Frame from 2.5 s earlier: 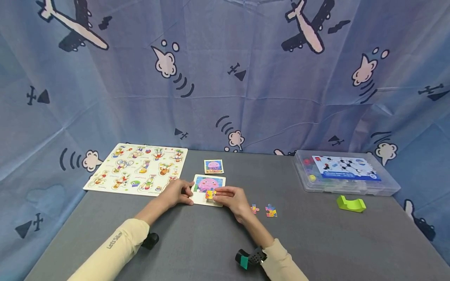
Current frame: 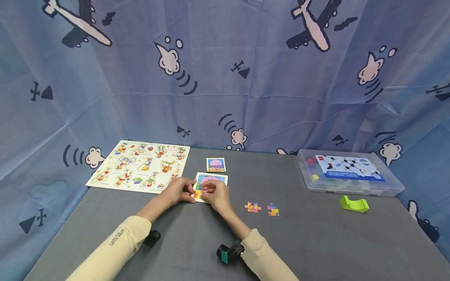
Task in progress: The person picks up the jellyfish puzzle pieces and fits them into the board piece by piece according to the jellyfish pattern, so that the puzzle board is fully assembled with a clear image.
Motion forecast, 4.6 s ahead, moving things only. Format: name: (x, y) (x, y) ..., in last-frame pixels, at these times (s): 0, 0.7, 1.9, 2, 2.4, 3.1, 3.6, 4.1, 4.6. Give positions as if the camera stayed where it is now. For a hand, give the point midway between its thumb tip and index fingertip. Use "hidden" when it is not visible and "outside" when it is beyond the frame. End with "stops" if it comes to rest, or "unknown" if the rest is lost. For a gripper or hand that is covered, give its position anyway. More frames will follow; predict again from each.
pink-orange edge jigsaw piece: (253, 208) (253, 208) (253, 208) (253, 208) (253, 208) (250, 207) (249, 203) (246, 199) (239, 197)
right hand: (210, 192) (228, 189) (262, 203) (263, 205) (263, 207) (259, 205) (260, 203) (258, 200) (250, 197)

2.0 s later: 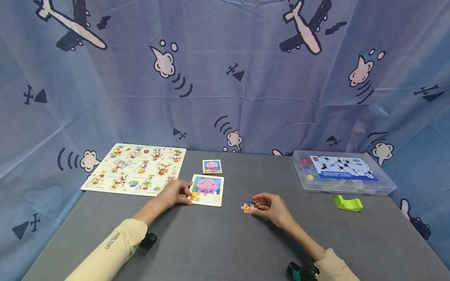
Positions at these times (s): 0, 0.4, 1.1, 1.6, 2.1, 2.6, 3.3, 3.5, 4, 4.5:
pink-orange edge jigsaw piece: (248, 208) (249, 208) (245, 207) (245, 204) (242, 200) (235, 198) (223, 197) (219, 196) (212, 194) (204, 196)
right hand: (259, 205) (259, 207) (255, 206) (256, 204) (254, 200) (246, 198) (235, 196) (232, 195) (224, 194) (216, 194)

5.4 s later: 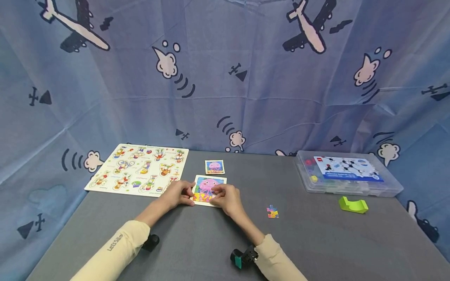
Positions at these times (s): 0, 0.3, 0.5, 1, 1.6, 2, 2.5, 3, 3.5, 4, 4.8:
right hand: (219, 196) (218, 195) (218, 196) (227, 190) (249, 190) (265, 189) (282, 192) (283, 207) (283, 212) (284, 209) (281, 205)

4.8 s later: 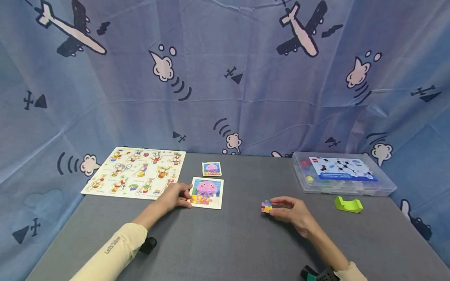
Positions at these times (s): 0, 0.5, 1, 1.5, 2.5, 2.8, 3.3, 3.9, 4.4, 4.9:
blue, pink and yellow corner jigsaw piece: (266, 207) (260, 204) (245, 201) (234, 197) (217, 199) (215, 199) stops
right hand: (277, 206) (271, 203) (257, 201) (246, 197) (229, 196) (225, 198) (225, 200) (222, 198) stops

